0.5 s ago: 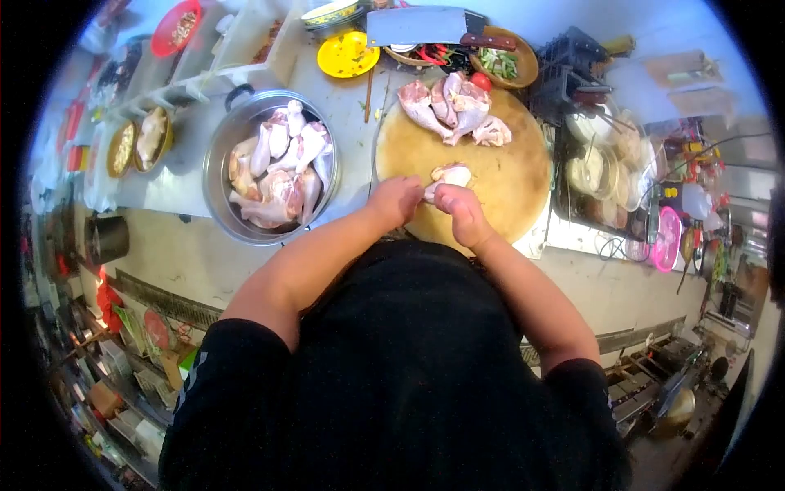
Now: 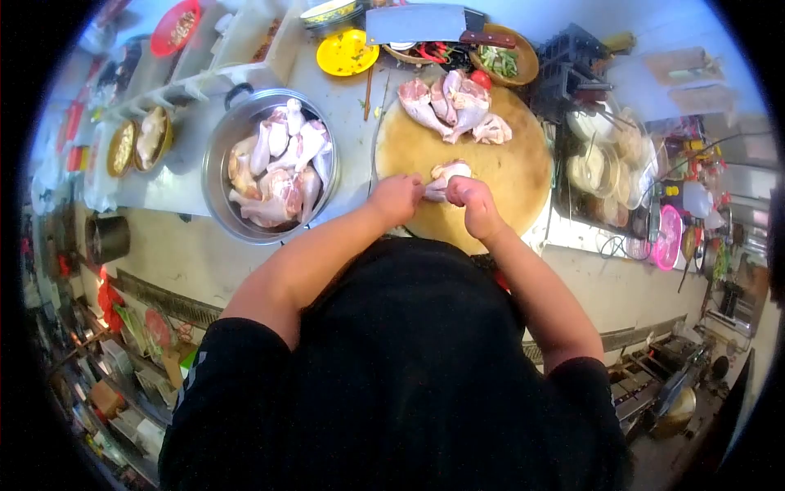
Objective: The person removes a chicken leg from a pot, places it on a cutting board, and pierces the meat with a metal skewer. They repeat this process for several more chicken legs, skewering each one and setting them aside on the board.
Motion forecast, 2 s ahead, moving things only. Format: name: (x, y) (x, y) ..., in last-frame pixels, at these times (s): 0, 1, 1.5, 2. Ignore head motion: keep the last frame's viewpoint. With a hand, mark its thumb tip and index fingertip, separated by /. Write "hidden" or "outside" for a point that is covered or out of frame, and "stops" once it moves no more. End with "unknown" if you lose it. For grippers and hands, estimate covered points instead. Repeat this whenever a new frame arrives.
right hand: (463, 187)/(457, 204) (487, 162)/(481, 181) (488, 152)/(484, 174) (487, 145)/(483, 166)

